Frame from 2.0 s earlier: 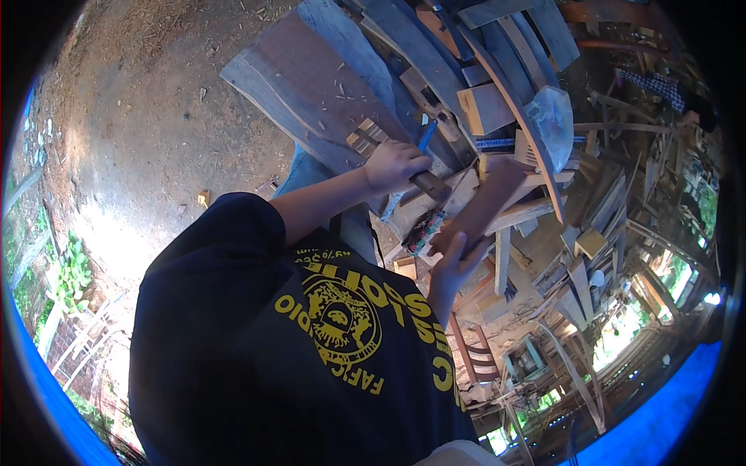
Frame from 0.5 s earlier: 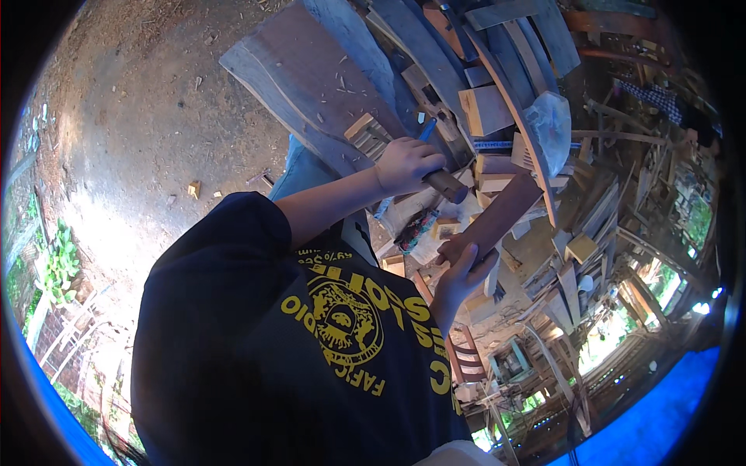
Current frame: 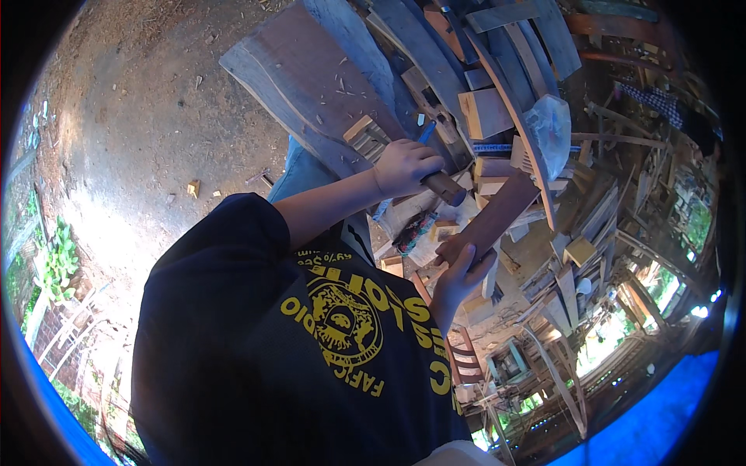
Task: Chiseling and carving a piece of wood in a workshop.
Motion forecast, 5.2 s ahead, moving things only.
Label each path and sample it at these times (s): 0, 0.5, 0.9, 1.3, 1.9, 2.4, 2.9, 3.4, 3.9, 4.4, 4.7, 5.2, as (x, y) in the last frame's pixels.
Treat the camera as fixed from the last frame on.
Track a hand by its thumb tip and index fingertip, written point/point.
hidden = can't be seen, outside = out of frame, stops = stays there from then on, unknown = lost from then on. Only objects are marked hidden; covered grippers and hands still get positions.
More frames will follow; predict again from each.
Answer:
wooden-handled chisel: (429, 178) (423, 176) (413, 184) (421, 188) (419, 184) (421, 176) (422, 186) (418, 185) (419, 187) (418, 187) (418, 185) (413, 171)
dark reddish wooden mallet block: (490, 219) (510, 256) (542, 238) (522, 233) (534, 244) (514, 236) (484, 201) (482, 200) (484, 202) (486, 201) (561, 328) (496, 211)
left hand: (433, 182)/(437, 168) (424, 176)/(428, 162) (417, 186)/(422, 172) (422, 187)/(426, 175) (423, 185)/(430, 170) (423, 180)/(423, 165) (430, 189)/(429, 174) (425, 188)/(425, 173) (427, 189)/(425, 175) (426, 190)/(425, 176) (427, 188)/(427, 175) (424, 177)/(420, 161)
right hand: (468, 246)/(482, 239) (458, 248)/(473, 236) (507, 254)/(516, 243) (493, 254)/(511, 246) (499, 267)/(514, 252) (468, 240)/(487, 236) (464, 232)/(476, 228) (464, 232)/(477, 227) (466, 235)/(480, 226) (468, 238)/(486, 228) (516, 289)/(530, 262) (474, 248)/(490, 238)

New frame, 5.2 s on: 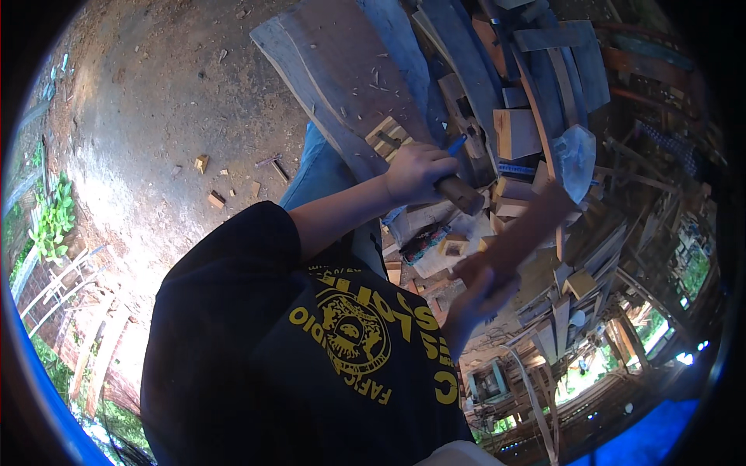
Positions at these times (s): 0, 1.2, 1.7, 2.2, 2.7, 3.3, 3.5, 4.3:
wooden-handled chisel: (441, 182) (423, 173) (436, 210) (437, 210) (440, 209) (438, 204) (431, 199) (437, 203)
dark reddish wooden mallet block: (519, 236) (539, 283) (541, 313) (536, 289) (546, 293) (554, 381) (476, 243) (468, 248)
left hand: (450, 189)/(451, 173) (433, 182)/(434, 169) (441, 216)/(446, 205) (441, 214)/(446, 203) (445, 214)/(451, 201) (444, 209)/(448, 198) (438, 207)/(445, 194) (444, 209)/(447, 196)
right hand: (492, 271)/(508, 262) (489, 288)/(512, 277) (491, 311)/(520, 288) (494, 304)/(528, 280) (518, 327)/(538, 299) (517, 307)/(520, 281) (465, 283)/(491, 272) (452, 281)/(466, 269)

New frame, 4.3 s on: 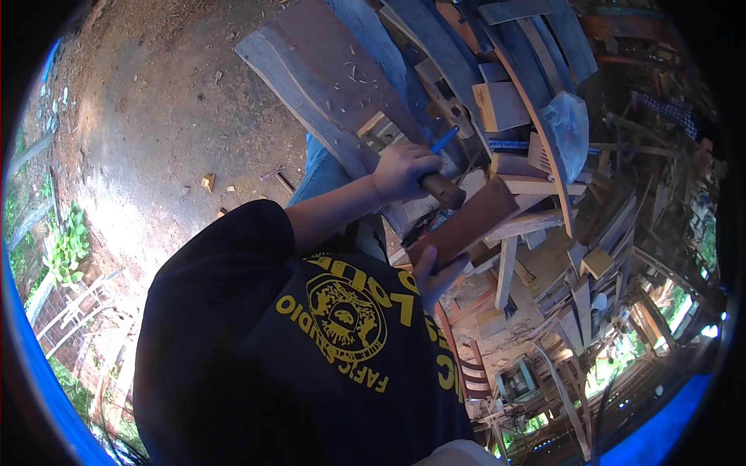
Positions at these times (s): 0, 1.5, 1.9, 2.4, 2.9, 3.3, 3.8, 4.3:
wooden-handled chisel: (424, 179) (403, 160) (426, 201) (424, 196) (419, 195) (419, 198) (409, 184) (400, 169)
dark reddish wooden mallet block: (464, 224) (485, 232) (489, 235) (472, 225) (468, 218) (473, 217) (441, 206) (494, 240)
left hand: (433, 186)/(433, 171) (413, 168)/(410, 157) (432, 205)/(437, 192) (432, 201)/(438, 185) (428, 199)/(428, 186) (428, 201)/(428, 190) (419, 190)/(417, 175) (398, 181)/(398, 157)
right hand: (449, 258)/(465, 247) (458, 257)/(480, 250) (468, 254)/(483, 249) (455, 251)/(470, 245) (454, 245)/(468, 238) (457, 243)/(471, 238) (435, 248)/(453, 238) (474, 259)/(488, 254)

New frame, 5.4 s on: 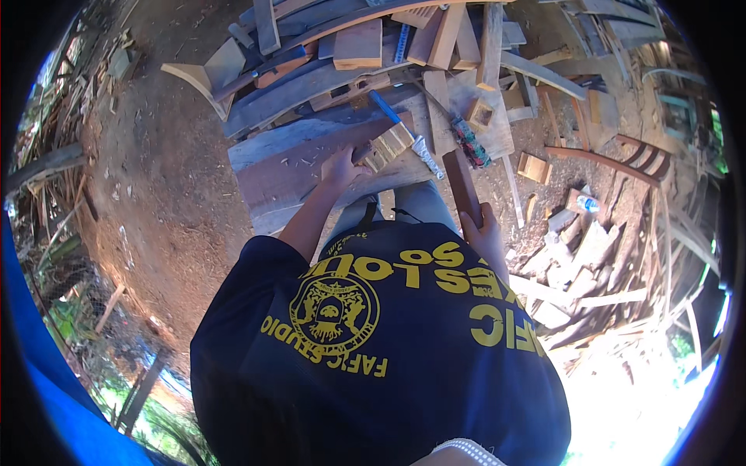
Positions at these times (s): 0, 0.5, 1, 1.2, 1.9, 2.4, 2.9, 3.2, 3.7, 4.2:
wooden-handled chisel: (353, 160) (339, 162) (306, 191) (301, 187) (301, 177) (306, 162) (314, 165) stops
dark reddish wooden mallet block: (463, 190) (462, 190) (426, 156) (391, 158) (330, 162) (325, 161) (325, 158) (333, 159) stops
left hand: (370, 173)/(354, 148) (346, 161)/(335, 147) (317, 188)/(301, 182) (311, 182)/(291, 176) (317, 183)/(301, 183) (326, 168)/(300, 166) (340, 164)/(315, 155) (362, 131)/(346, 128) (361, 132)/(357, 136) (365, 136)/(367, 143)
right hand: (465, 214)/(475, 215) (457, 207)/(469, 206) (425, 187)/(435, 178) (389, 175)/(399, 169) (343, 193)/(341, 168) outside/(404, 444) (516, 415)/(492, 410) (482, 157)/(475, 166) (420, 164)/(429, 150) (428, 161)/(430, 150)

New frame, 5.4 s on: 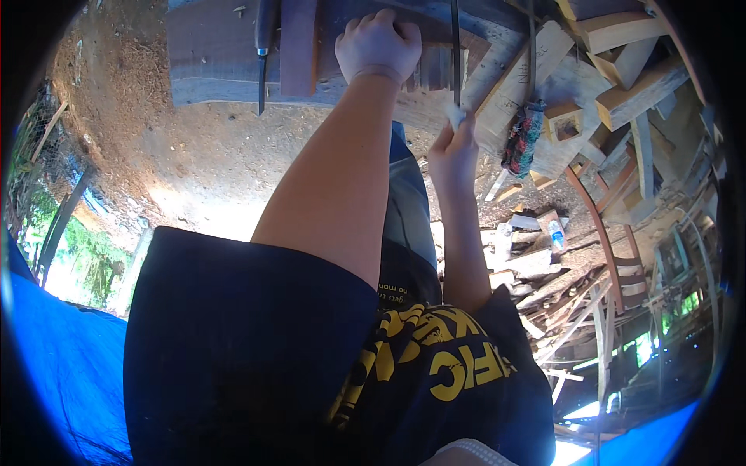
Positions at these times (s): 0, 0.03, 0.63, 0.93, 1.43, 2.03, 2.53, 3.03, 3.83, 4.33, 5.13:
blue saw blade with white wrapped handle: (457, 76) (458, 83) (461, 78) (462, 64) (463, 61) (466, 85) (466, 93) (464, 83) (466, 84) (465, 90) (446, 87)
right hand: (450, 130)/(463, 110) (451, 136)/(464, 116) (456, 131)/(466, 116) (455, 116)/(467, 101) (456, 116)/(456, 108) (456, 136)/(452, 131) (452, 138)/(447, 131) (453, 128)/(450, 122) (453, 134)/(452, 131) (455, 149)/(459, 139) (439, 138)/(448, 123)

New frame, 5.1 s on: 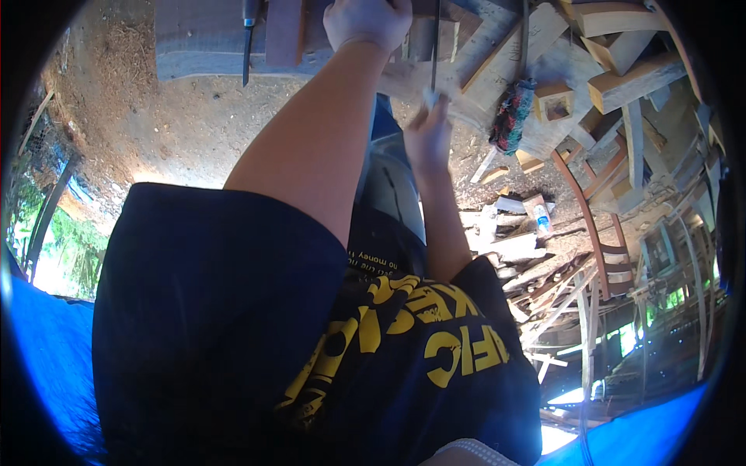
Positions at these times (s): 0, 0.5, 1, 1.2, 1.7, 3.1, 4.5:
blue saw blade with white wrapped handle: (435, 61) (433, 82) (427, 97) (434, 80) (408, 107) (391, 53) (412, 123)
grooved light wooden workpiece: (420, 40) (419, 37) (412, 29) (409, 26) (408, 24) (419, 31) (387, 26)
right hand: (426, 112)/(435, 97) (425, 116)/(439, 99) (422, 142)/(433, 128) (421, 125)/(433, 113) (402, 126)/(409, 111) (391, 96)/(397, 81) (408, 133)/(417, 126)

